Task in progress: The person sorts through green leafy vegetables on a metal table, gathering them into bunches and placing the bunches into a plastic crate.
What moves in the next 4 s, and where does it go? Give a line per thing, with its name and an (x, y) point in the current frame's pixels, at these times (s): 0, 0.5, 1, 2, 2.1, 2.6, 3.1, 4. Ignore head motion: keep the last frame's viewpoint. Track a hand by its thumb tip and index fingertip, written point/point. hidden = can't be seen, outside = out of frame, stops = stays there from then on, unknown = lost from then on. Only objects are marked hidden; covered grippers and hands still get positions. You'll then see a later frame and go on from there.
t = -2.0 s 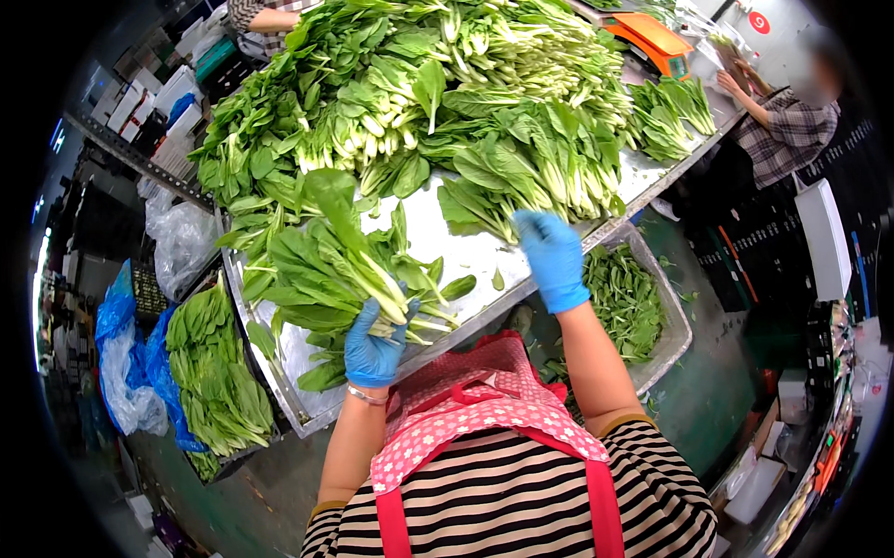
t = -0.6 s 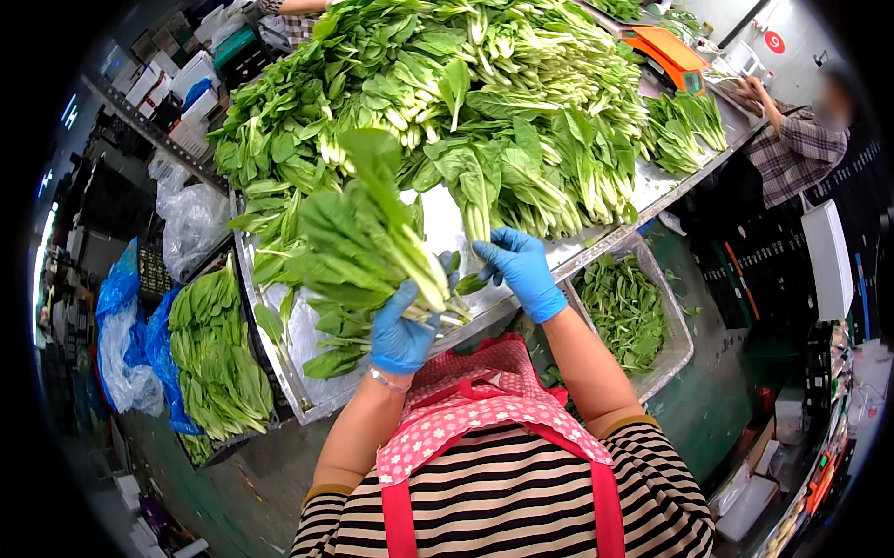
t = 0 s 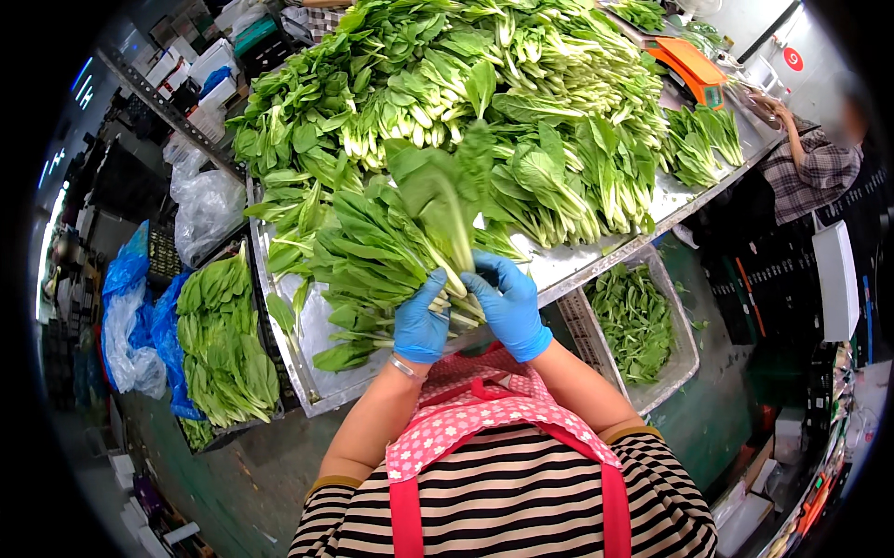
large bunch of bok choy: (384, 251) (374, 254) (358, 253) (338, 254) (338, 254) (368, 260) (509, 147) (752, 114)
bok choy stalk: (441, 199) (390, 218) (382, 224) hidden hidden hidden hidden hidden
left hand: (436, 276)/(427, 257) (407, 274)/(419, 262) (389, 273)/(403, 261) (400, 286)/(385, 266) (397, 288)/(384, 269) (416, 295)/(402, 267) (522, 221)/(518, 193) (620, 201)/(611, 187)
right hand: (468, 279)/(472, 258) (452, 298)/(431, 271) (437, 284)/(433, 271) (410, 276)/(418, 261) (413, 274)/(418, 263) (439, 261)/(439, 235) (572, 220)/(623, 133) (737, 131)/(759, 128)

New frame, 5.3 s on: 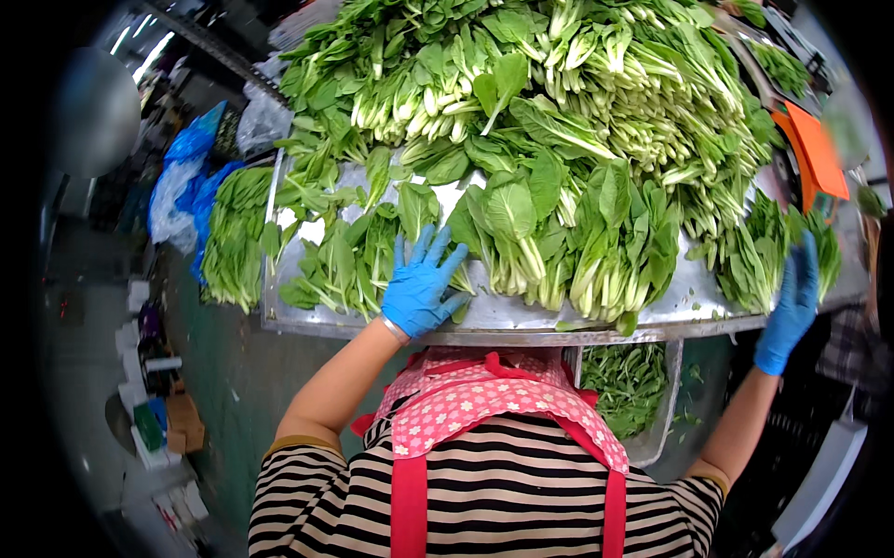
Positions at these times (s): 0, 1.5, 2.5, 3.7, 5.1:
bunch of bok choy: hidden hidden hidden (312, 219) (384, 244)
small bok choy stalk: (419, 212) (420, 238) (488, 215) hidden hidden
left hand: (462, 298)/(462, 248) (422, 277)/(431, 269) (437, 298)/(445, 283) (341, 263)/(357, 245) (410, 282)/(422, 264)
right hand: (785, 265)/(801, 243) (430, 296)/(439, 284) (518, 282)/(527, 265) (427, 288)/(436, 281) (521, 270)/(533, 265)

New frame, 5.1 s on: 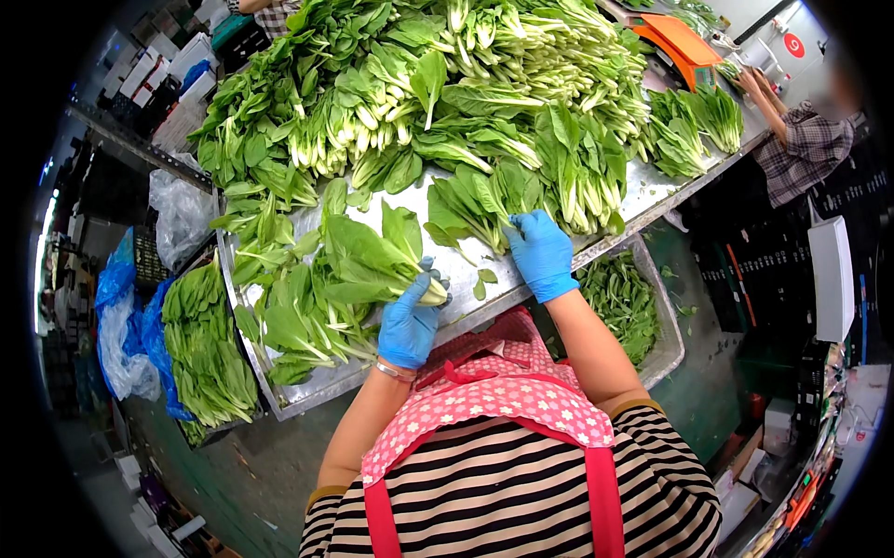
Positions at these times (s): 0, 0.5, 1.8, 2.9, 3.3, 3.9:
bunch of bok choy: (377, 259) (382, 262) (339, 273) (358, 272) (327, 272) (393, 242)
leafy bok choy stalk: (489, 199) (490, 200) (426, 138) hidden hidden hidden
left hand: (420, 282)/(420, 263) (439, 279)/(437, 263) (383, 295)/(389, 277) (408, 288)/(401, 269) (377, 295)/(368, 268) (430, 272)/(433, 254)
right hand: (507, 227)/(515, 218) (498, 245)/(484, 255) (452, 177)/(451, 184) (443, 270)/(448, 261) (421, 294)/(416, 278) (519, 226)/(507, 194)

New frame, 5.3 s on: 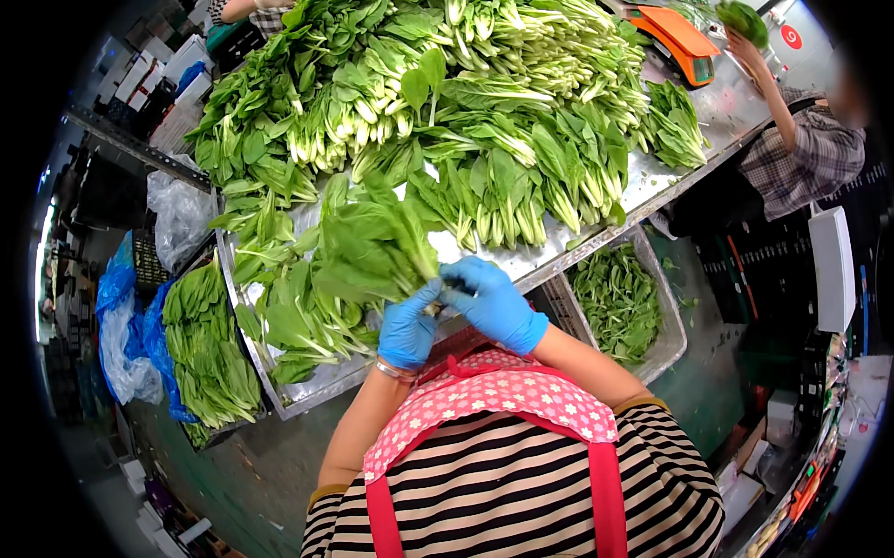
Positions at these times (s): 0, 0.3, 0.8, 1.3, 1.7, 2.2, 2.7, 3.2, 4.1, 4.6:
bunch of bok choy: (377, 248) (352, 254) (320, 277) (322, 281) (337, 262) (320, 274) (334, 277) (319, 271) (308, 270) (332, 272)
slender bok choy stalk: hidden (440, 200) (394, 225) (386, 239) (361, 243) hidden hidden hidden hidden hidden
bok choy stalk: hidden hidden hidden hidden (409, 212) (402, 220) (361, 253) (338, 247) hidden hidden
broad-leafed bok choy stalk: hidden hidden hidden (414, 227) (414, 227) (414, 227) (414, 227) (414, 227) (397, 204) (346, 251)
left hand: (424, 283)/(420, 265) (387, 286)/(392, 272) (360, 306)/(361, 285) (360, 310)/(368, 291) (376, 297)/(379, 276) (355, 307)/(360, 285) (377, 318)/(371, 289) (348, 309)/(350, 283) (339, 303)/(348, 282) (389, 299)/(384, 277)
right hand: (447, 288)/(450, 269) (453, 244)/(465, 224) (428, 262)/(429, 242) (411, 288)/(417, 284) (398, 303)/(400, 291) (412, 285)/(413, 282) (395, 326)/(400, 324) (385, 325)/(384, 331) (443, 254)/(438, 245) (404, 304)/(403, 287)

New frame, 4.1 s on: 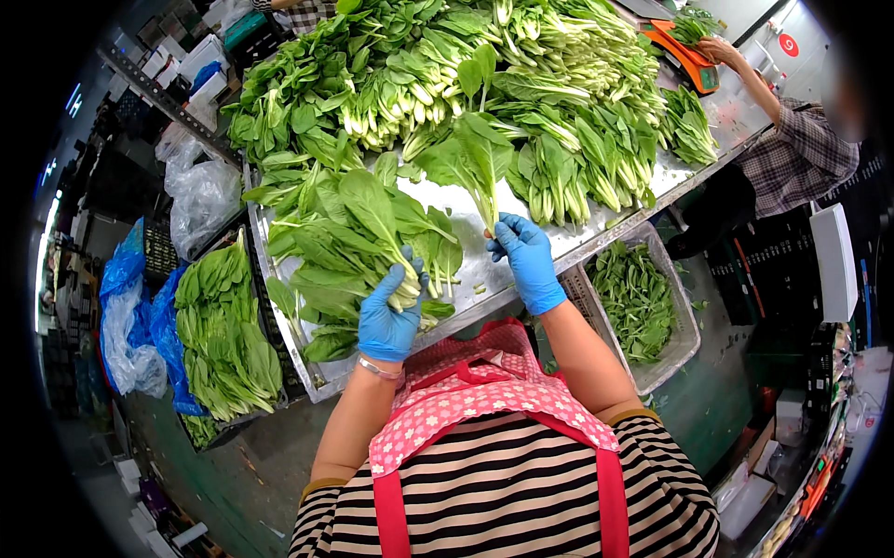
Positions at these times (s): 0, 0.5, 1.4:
bunch of bok choy: (360, 237) (385, 241) (355, 215)
broad-leafed bok choy stalk: (472, 165) (425, 201) (373, 200)
left hand: (392, 270)/(401, 252) (445, 268)/(438, 248) (402, 263)/(401, 243)
right hand: (497, 227)/(490, 221) (459, 273)/(458, 257) (441, 274)/(444, 257)

